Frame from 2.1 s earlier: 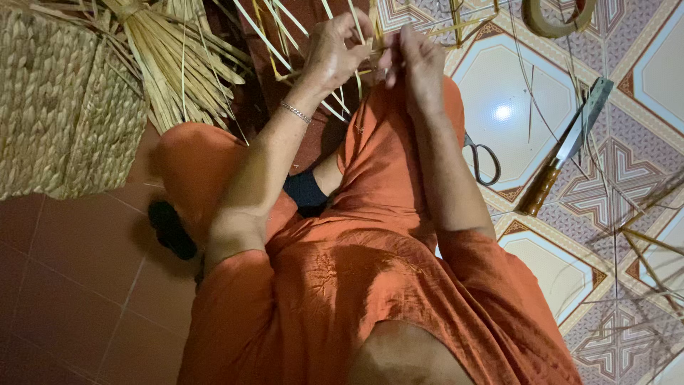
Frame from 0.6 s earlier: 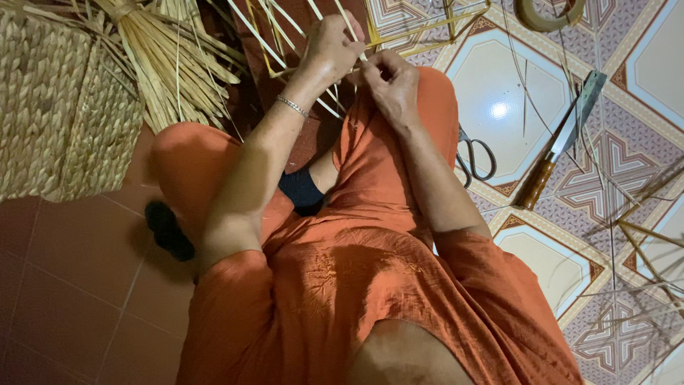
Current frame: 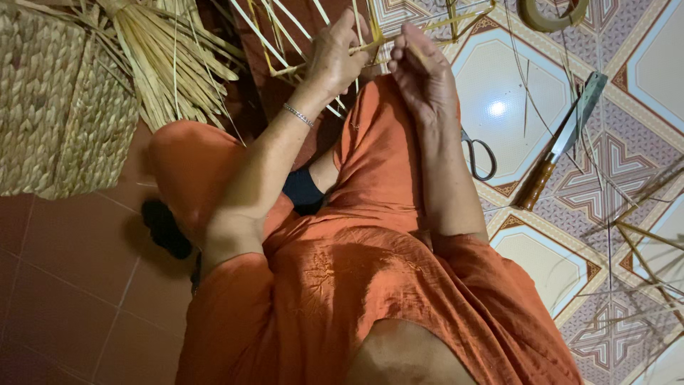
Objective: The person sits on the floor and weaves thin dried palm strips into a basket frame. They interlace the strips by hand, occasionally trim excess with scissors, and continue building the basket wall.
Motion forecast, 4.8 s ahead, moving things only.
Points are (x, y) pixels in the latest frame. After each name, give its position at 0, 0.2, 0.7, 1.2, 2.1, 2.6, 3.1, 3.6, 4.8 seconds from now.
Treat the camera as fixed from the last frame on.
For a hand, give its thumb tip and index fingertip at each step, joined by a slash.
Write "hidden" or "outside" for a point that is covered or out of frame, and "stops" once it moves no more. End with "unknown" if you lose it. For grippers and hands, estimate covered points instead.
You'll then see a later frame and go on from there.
left hand: (364, 50)/(362, 29) (371, 49)/(363, 33) (362, 49)/(372, 35) (371, 48)/(373, 54) (353, 58)/(363, 18) (359, 52)/(366, 49) (370, 45)/(370, 51) (369, 49)/(369, 57) (365, 42)/(365, 40)
right hand: (411, 46)/(408, 30) (411, 23)/(407, 13) (380, 4)/(373, 5) (400, 44)/(398, 43) (377, 10)/(377, 24) (392, 3)/(390, 15) (381, 58)/(382, 45) (383, 63)/(392, 44) (398, 17)/(406, 15)

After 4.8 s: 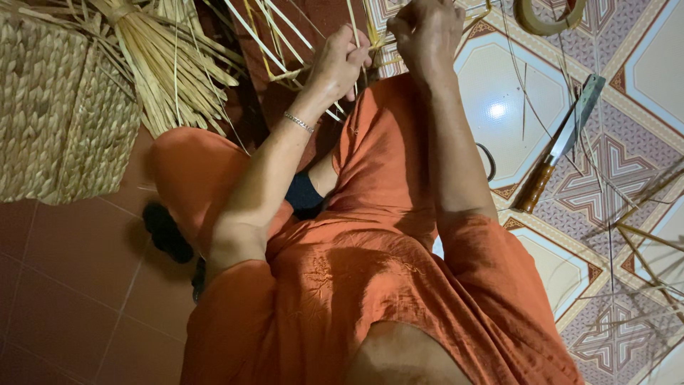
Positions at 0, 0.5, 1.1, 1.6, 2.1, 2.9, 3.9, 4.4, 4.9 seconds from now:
yellow wire basket frame: (369, 21) (370, 22) (370, 17) (371, 17) (371, 17) (370, 14) (363, 16) (349, 3) outside
short tan palm strip: (381, 40) (387, 34) (385, 49) (392, 36) (397, 39) (393, 34) (397, 38) (380, 45) hidden
left hand: (363, 46)/(363, 45) (367, 53)/(376, 39) (363, 53)/(377, 46) (368, 46)/(381, 21) (373, 42)/(387, 36) (379, 51)/(387, 30) (371, 51)/(391, 37) (365, 94)/(374, 83) (156, 123)/(156, 116)
right hand: (395, 21)/(402, 20) (400, 21)/(403, 6) (382, 68)/(390, 49) (404, 34)/(412, 33) (411, 13)/(420, 11) (403, 25)/(409, 23) (399, 45)/(397, 52) (390, 35)/(393, 50) (398, 38)/(401, 56)

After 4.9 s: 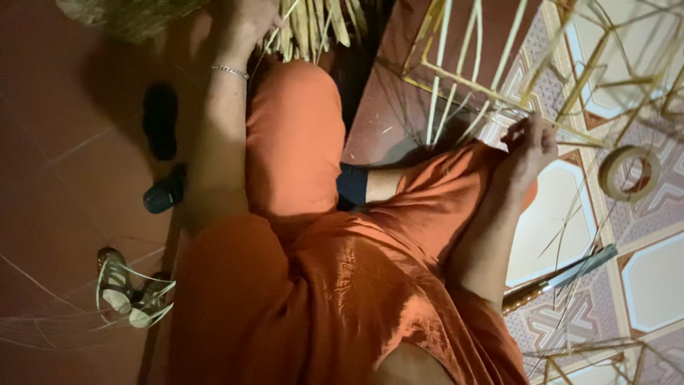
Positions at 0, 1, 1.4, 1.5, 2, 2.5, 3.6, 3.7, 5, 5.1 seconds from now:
yellow wire basket frame: (545, 53) (551, 28) (551, 22) (551, 22) (553, 24) (556, 23) (550, 17) (550, 17) (553, 21) (559, 26)
long tan palm strip: hidden hidden hidden hidden hidden hidden hidden hidden (302, 66) (291, 77)
left hand: (264, 0)/outside (276, 40)/(264, 11) (295, 37)/(291, 34) (295, 39)/(289, 34) (306, 29)/(304, 37) (285, 35)/(280, 27) (290, 40)/(255, 14) (288, 40)/(271, 21) (275, 112)/(271, 113) (267, 120)/(265, 121)
right hand: (536, 115)/(525, 130) (564, 115)/(552, 132) (561, 112)/(549, 128) (560, 112)/(549, 127) (558, 112)/(550, 128) (558, 111)/(549, 125) (558, 110)/(548, 124) (559, 110)/(549, 124) (538, 112)/(531, 128) (536, 113)/(528, 127)

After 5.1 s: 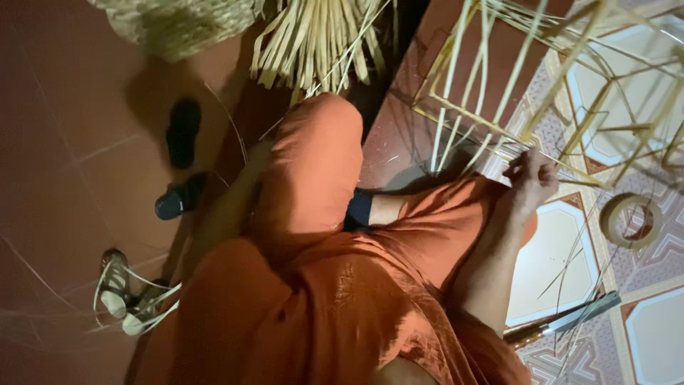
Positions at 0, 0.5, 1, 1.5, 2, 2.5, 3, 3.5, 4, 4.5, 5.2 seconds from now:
yellow wire basket frame: (556, 75) (557, 90) (554, 99) (558, 112) (553, 120) (553, 126) (556, 124) (563, 110) (570, 79) (578, 59) (584, 60)
long tan palm strip: (305, 98) (348, 106) (410, 116) (505, 133) (494, 148) (533, 169) (505, 199) (500, 201) (498, 194) stops
left hand: (278, 136)/(275, 137) (208, 128)/(205, 131) (468, 174)/(461, 173) (443, 264)/(443, 259) (474, 71)/(459, 68) (513, 70)/(512, 66) (526, 173)/(514, 174) (507, 89)/(500, 95) outside outside outside
right hand: (534, 149)/(527, 161) (537, 145)/(529, 155) (539, 151)/(533, 158) (551, 152)/(556, 153) (548, 154)/(554, 155) (549, 155)/(556, 157) (561, 158)/(554, 151) (551, 153)/(547, 153) (549, 150)/(550, 151) (540, 156)/(543, 154) (547, 151)/(547, 149)

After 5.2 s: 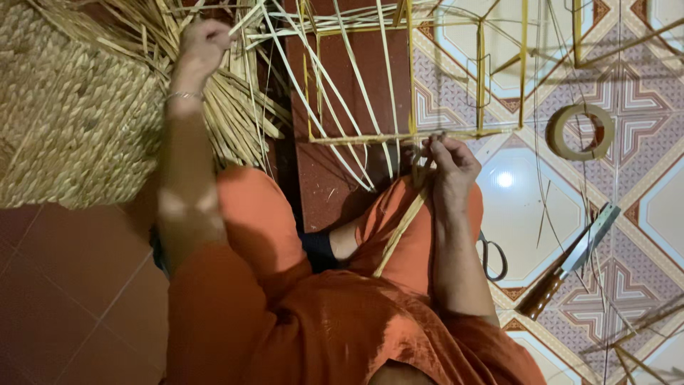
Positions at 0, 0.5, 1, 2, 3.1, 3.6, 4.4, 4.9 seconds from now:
yellow wire basket frame: (413, 62) (422, 107) (427, 110) (426, 114) (430, 110) (428, 111) (423, 113) (422, 112)
long tan palm strip: (417, 203) (425, 203) (426, 201) (424, 194) (426, 190) (423, 191) (412, 205) (401, 199)
thin white strip: (248, 18) (154, 91) (267, 100) (434, 112) (436, 102) (438, 109) (434, 129) (432, 128)
left hand: (225, 41)/(235, 36) (169, 90)/(159, 80) (430, 84)/(431, 93) (438, 100)/(440, 87) (440, 102)/(442, 103) (438, 110)/(442, 105) (438, 127)/(434, 123) (433, 126)/(427, 125)
right hand: (438, 144)/(437, 142) (438, 147)/(450, 143) (441, 144)/(451, 140) (441, 141)/(449, 138) (443, 140)/(451, 138) (442, 140)/(449, 137) (426, 165)/(424, 159) (425, 145)/(435, 150)

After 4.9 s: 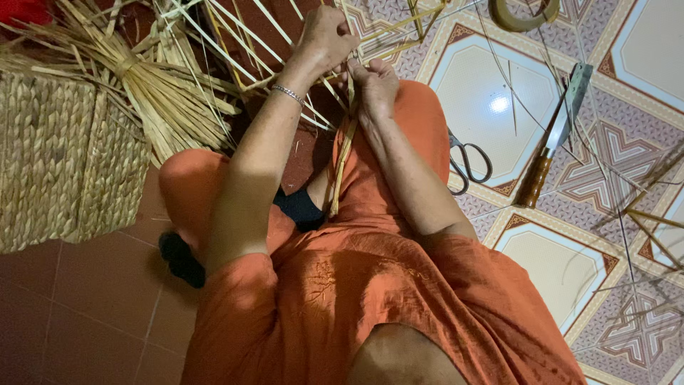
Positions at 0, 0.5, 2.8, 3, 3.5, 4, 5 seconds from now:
long tan palm strip: (351, 128) (342, 125) (383, 6) (398, 18) (420, 21) (368, 69) hidden
left hand: (354, 38)/(347, 40) (356, 36)/(356, 31) (366, 50)/(368, 43) (366, 53)/(367, 41) (363, 53)/(365, 45) (358, 52)/(363, 38) (371, 48)/(369, 32)
right hand: (353, 62)/(367, 63) (348, 79)/(349, 71) outside/(400, 12) (396, 51)/(394, 41) (390, 45)/(384, 51) (385, 59)/(382, 50) unknown

